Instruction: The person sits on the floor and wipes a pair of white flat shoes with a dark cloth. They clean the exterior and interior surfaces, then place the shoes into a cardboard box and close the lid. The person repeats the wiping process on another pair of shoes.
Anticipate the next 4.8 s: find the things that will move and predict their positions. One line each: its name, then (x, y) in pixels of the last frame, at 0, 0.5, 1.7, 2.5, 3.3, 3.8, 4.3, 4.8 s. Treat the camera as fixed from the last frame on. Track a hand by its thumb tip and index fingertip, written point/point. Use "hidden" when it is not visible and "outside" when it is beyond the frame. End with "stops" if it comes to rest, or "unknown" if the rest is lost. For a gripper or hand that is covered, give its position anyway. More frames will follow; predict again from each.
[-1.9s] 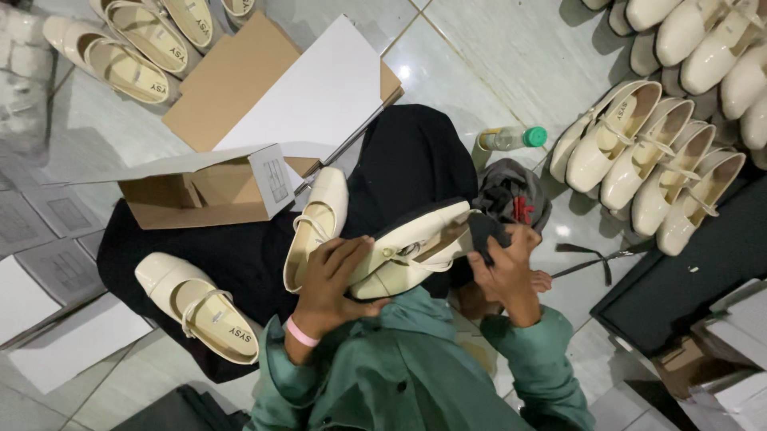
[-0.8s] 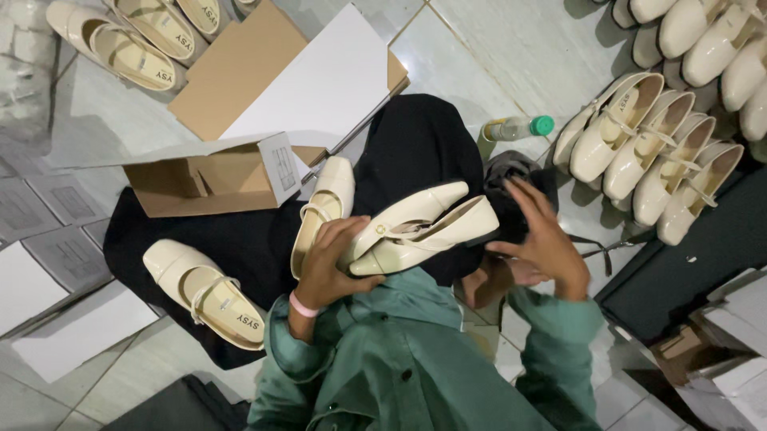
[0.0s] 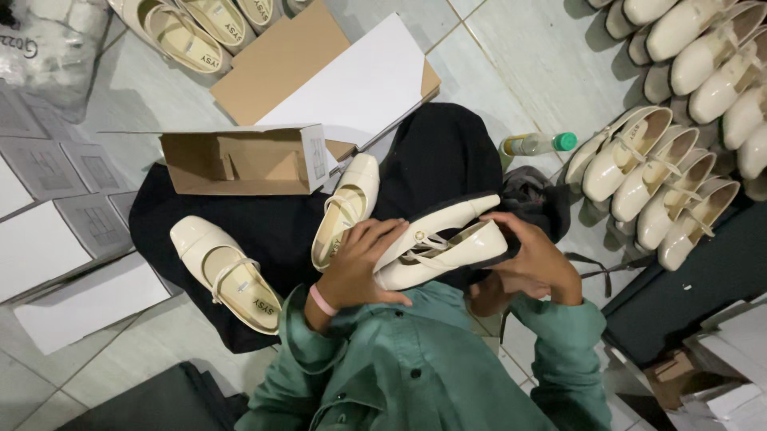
pair of cream flat shoes: (441, 243) (443, 242) (425, 197) (349, 202) (407, 154) (448, 161) (466, 160) (455, 168)
left hand: (406, 301)/(403, 226) (402, 288)/(404, 221) (371, 283)/(328, 191) (299, 262)/(253, 202) (333, 132)/(421, 62) (373, 109)/(446, 74) (409, 124)/(404, 108) (388, 141)/(406, 128)
right hand: (485, 267)/(484, 217) (480, 270)/(484, 190) (503, 178)/(496, 111) (414, 229)/(415, 124) (397, 211)/(459, 163) (445, 206)/(509, 172) (450, 217)/(501, 197) (489, 205)/(503, 188)

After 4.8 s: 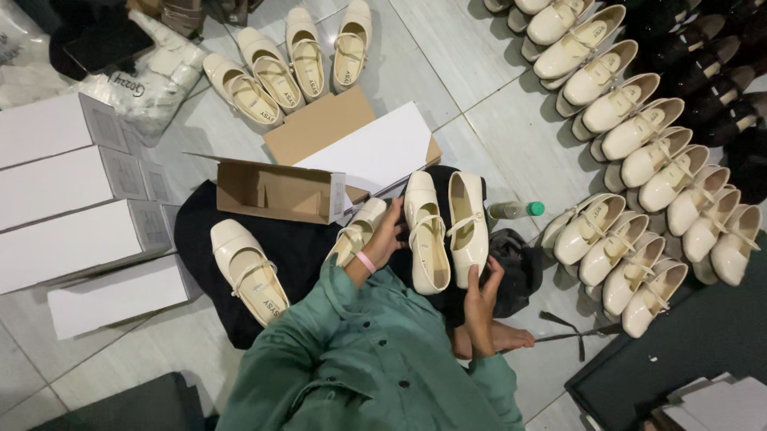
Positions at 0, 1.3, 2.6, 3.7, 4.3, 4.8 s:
pair of cream flat shoes: (447, 231) (458, 256) (288, 200) (329, 166) (331, 171) (335, 173)
white cardboard shoe box: (279, 190) (279, 190) (279, 190) (319, 161) (322, 166) (331, 164)
left hand: (395, 199)/(409, 196) (418, 294)/(461, 233) (249, 232)/(234, 175) (285, 195)/(284, 139) (293, 201)/(279, 147) (298, 201)/(291, 155)
right hand: (474, 266)/(486, 255) (459, 293)/(486, 237) (329, 227)/(345, 171) (368, 192)/(377, 137) (367, 189)/(373, 142) (367, 185)/(381, 150)

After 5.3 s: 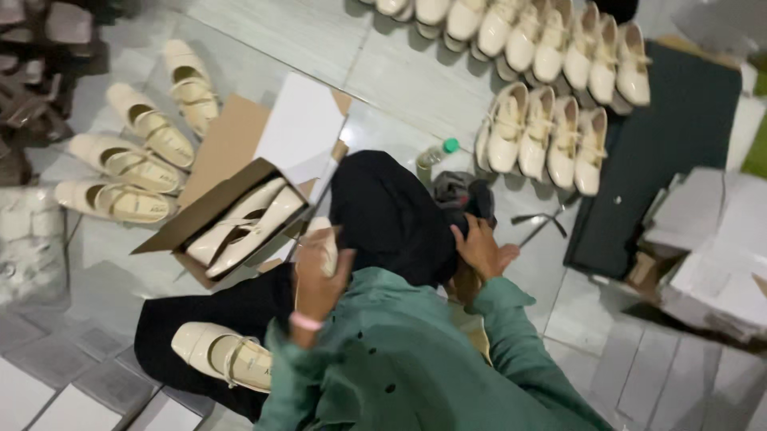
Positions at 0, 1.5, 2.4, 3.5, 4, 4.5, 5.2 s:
dark cloth: (463, 200) (464, 180) (444, 182) (390, 188) (382, 177) (376, 172) (378, 169)
white cardboard shoe box: (237, 223) (237, 223) (225, 217) (265, 197) stops
small bottle with green cap: (436, 154) (436, 154) (484, 130) (408, 133) stops
left hand: (346, 254)/(335, 236) (376, 228)/(371, 215) (242, 261)/(184, 225) (223, 223)/(224, 227) (222, 221)/(217, 228) (222, 221)/(221, 227) (222, 223)/(220, 223)
right hand: (452, 226)/(467, 211) (456, 158)/(475, 153) (465, 157)/(488, 121) (315, 209)/(326, 201) (302, 194)/(316, 186) (304, 201)/(305, 189) (302, 190)/(310, 178)

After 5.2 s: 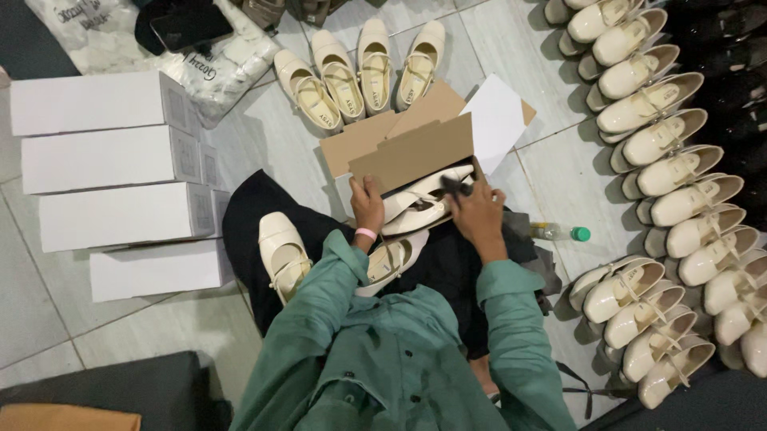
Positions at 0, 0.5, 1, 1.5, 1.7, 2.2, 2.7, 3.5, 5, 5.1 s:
dark cloth: (515, 242) (484, 241) (490, 236) (516, 245) (530, 270) (535, 258) stops
white cardboard shoe box: (419, 187) (421, 183) (423, 182) (403, 179) (410, 178) (403, 189) (408, 189) (413, 183) (408, 180) (403, 180)
left hand: (369, 177)/(365, 175) (359, 178)/(357, 170) (366, 183)/(372, 178) (347, 184)/(339, 174) (349, 179)/(348, 164) (350, 208)/(350, 178) (349, 196)/(352, 164) (378, 210)/(359, 168) (379, 214)/(385, 201) (374, 211)/(385, 199)
right hand: (441, 204)/(453, 201) (395, 235)/(406, 228) (403, 228)/(414, 219) (540, 226)/(550, 247) (564, 270)/(568, 287) (456, 216)/(451, 184) (456, 218)/(454, 185) (414, 172)/(434, 137) (443, 214)/(420, 198) (442, 213)/(419, 198)

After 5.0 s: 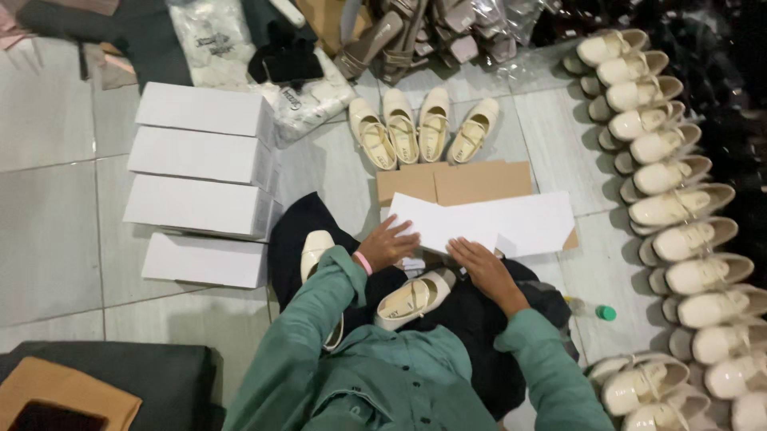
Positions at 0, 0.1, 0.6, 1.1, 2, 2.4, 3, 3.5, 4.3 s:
white cardboard shoe box: (441, 230) (436, 228) (433, 229) (443, 229) (438, 230) (437, 232) (443, 231) (429, 240) (201, 298)
left hand: (408, 254)/(417, 244) (405, 252)/(417, 242) (399, 245)/(414, 242) (412, 249)/(415, 242) (406, 248)/(414, 242) (405, 246)/(417, 239) (405, 249)/(419, 241) (417, 258)/(430, 243) (234, 294)/(197, 285)
right hand: (467, 267)/(450, 247) (466, 265)/(449, 247) (467, 265)/(447, 249) (464, 266)/(448, 251) (461, 269)/(449, 253) (460, 268)/(450, 254) (460, 267)/(447, 247) (441, 270)/(458, 220) (272, 332)/(276, 265)

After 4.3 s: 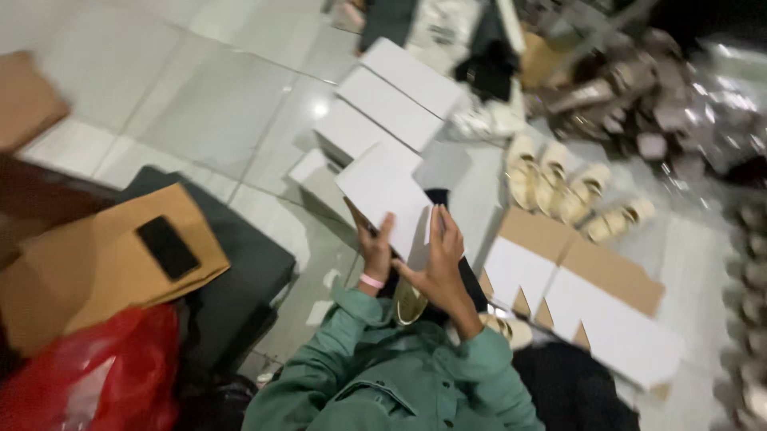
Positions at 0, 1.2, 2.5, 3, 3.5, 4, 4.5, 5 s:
white cardboard shoe box: (389, 204) (322, 185) stops
white cardboard shoe box: (581, 299) (563, 287) (531, 287) (534, 293) (521, 280) (533, 286) (524, 282) (533, 290)
left hand: (390, 218)/(358, 197) (496, 268)/(524, 261) (472, 350)/(522, 319) (489, 354)/(537, 340) (501, 273)/(499, 219) (509, 268)/(519, 267) (503, 265)/(513, 265) (514, 273)/(514, 257)
right hand: (403, 263)/(442, 212) (529, 303)/(533, 298) (526, 326)/(527, 321) (549, 333)/(561, 323) (546, 308)/(556, 313) (574, 307)/(590, 303) (558, 304)/(560, 299) (557, 303)/(582, 294)

